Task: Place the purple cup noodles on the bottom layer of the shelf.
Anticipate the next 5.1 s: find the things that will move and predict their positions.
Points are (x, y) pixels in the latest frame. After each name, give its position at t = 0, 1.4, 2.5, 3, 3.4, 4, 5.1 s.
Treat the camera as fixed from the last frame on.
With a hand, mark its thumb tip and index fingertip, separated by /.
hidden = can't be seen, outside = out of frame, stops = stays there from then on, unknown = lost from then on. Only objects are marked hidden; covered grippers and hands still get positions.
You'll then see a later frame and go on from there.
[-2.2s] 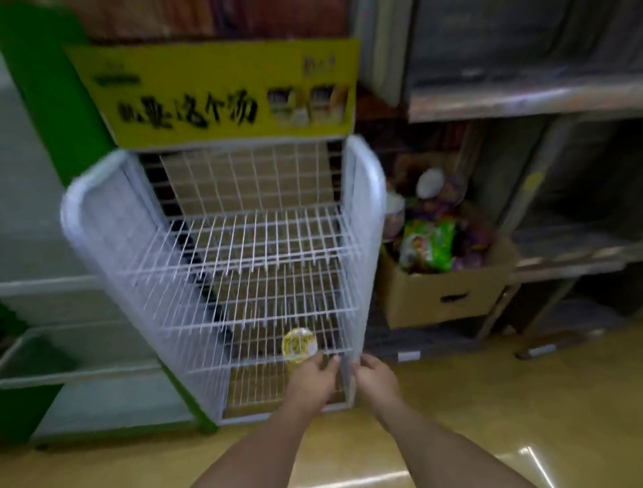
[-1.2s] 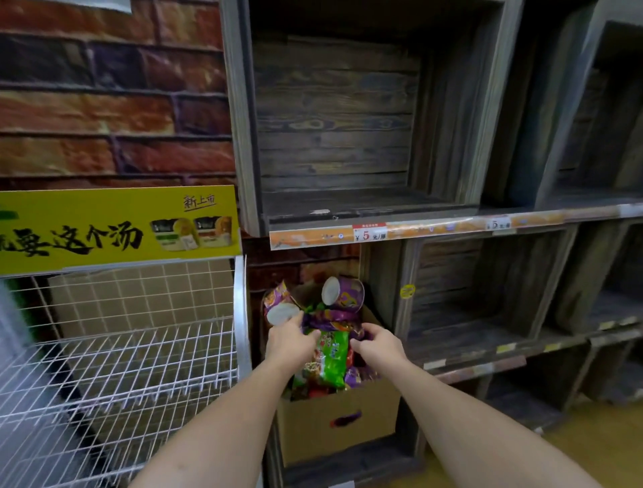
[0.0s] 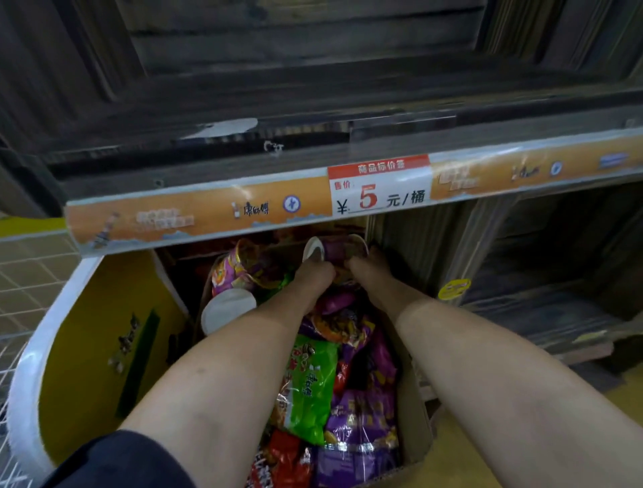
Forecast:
purple cup noodles: (336, 251) (314, 480) hidden hidden outside outside outside
left hand: (332, 271)/(319, 246) outside/(303, 466) unknown
right hand: (344, 256)/(348, 251) (400, 439)/(384, 404) unknown

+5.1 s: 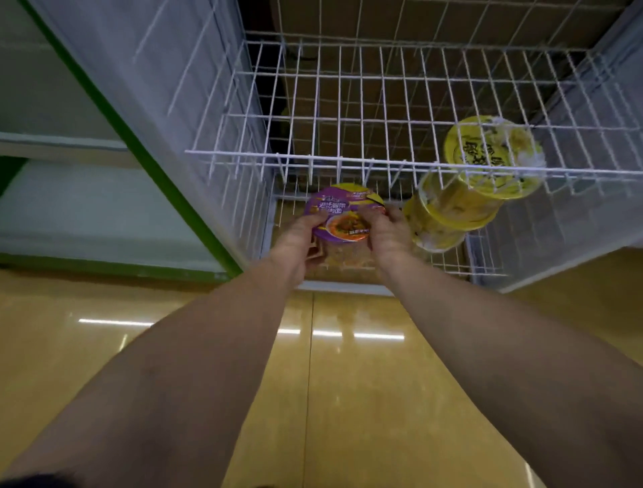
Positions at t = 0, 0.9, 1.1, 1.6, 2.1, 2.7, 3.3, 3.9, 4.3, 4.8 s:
purple cup noodles: (345, 216) (322, 217) (321, 220) (325, 204) stops
left hand: (330, 214)/(329, 225) (309, 216)/(304, 214) (307, 215)/(284, 214) (576, 75)/(402, 156) unknown
right hand: (357, 208)/(368, 206) (326, 218)/(344, 213) (335, 220)/(354, 219) outside unknown

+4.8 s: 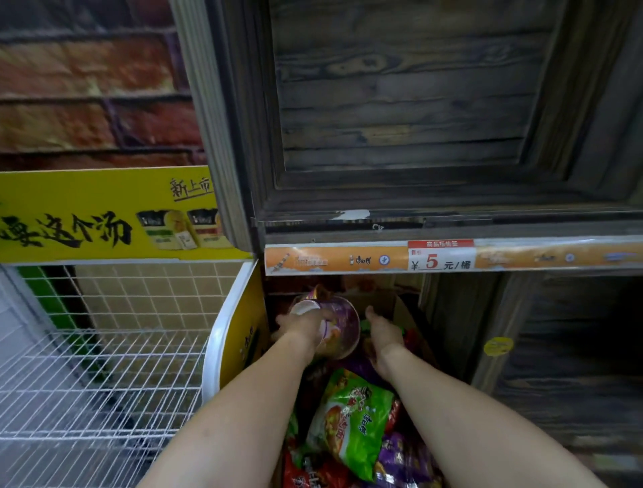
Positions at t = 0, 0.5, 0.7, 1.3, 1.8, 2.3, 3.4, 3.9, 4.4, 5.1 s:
purple cup noodles: (328, 326) (377, 360) (386, 391) outside outside outside outside outside outside outside
left hand: (340, 312)/(288, 319) (360, 352)/(376, 381) (349, 359)/(389, 414) outside unknown
right hand: (363, 303)/(359, 323) (388, 339)/(390, 349) (396, 381)/(407, 377) outside outside unknown

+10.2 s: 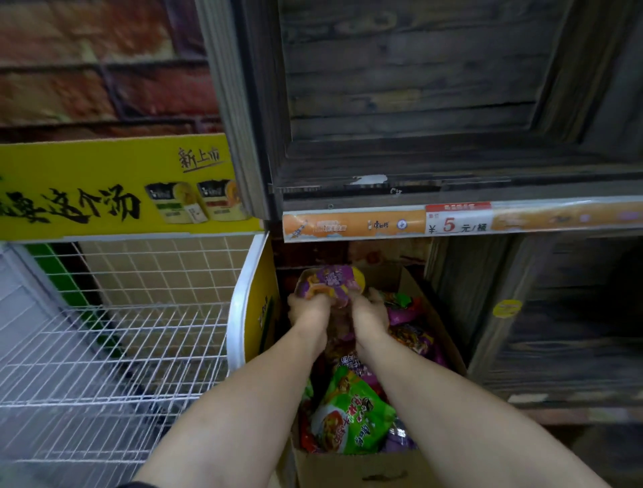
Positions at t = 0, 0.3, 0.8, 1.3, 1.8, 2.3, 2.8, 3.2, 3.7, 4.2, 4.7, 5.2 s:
purple cup noodles: (333, 294) (378, 329) outside outside hidden outside outside outside outside (144, 485) (144, 481) (145, 473)
left hand: (336, 298)/(311, 293) (339, 286)/(344, 304) (375, 457)/(370, 454) unknown
right hand: (348, 284)/(362, 285) (394, 314)/(397, 312) (442, 440)/(393, 470) unknown

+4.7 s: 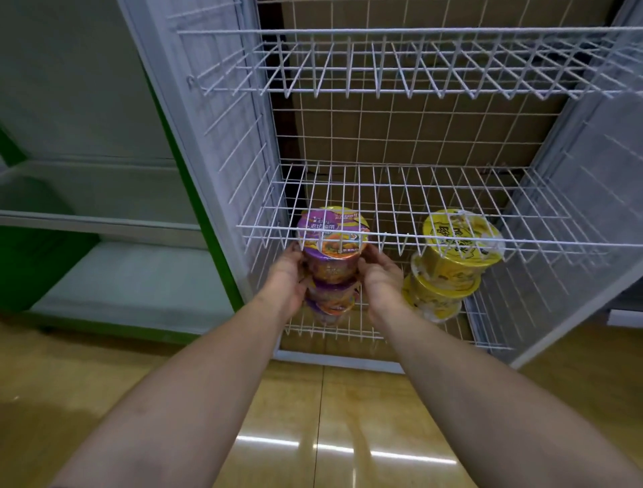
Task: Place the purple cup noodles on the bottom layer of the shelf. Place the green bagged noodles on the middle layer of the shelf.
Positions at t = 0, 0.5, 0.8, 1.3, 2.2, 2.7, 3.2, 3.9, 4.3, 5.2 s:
left hand: (302, 258)/(311, 246) (270, 294)/(263, 298) outside/(391, 77) unknown
right hand: (356, 264)/(358, 247) (343, 305)/(355, 319) unknown

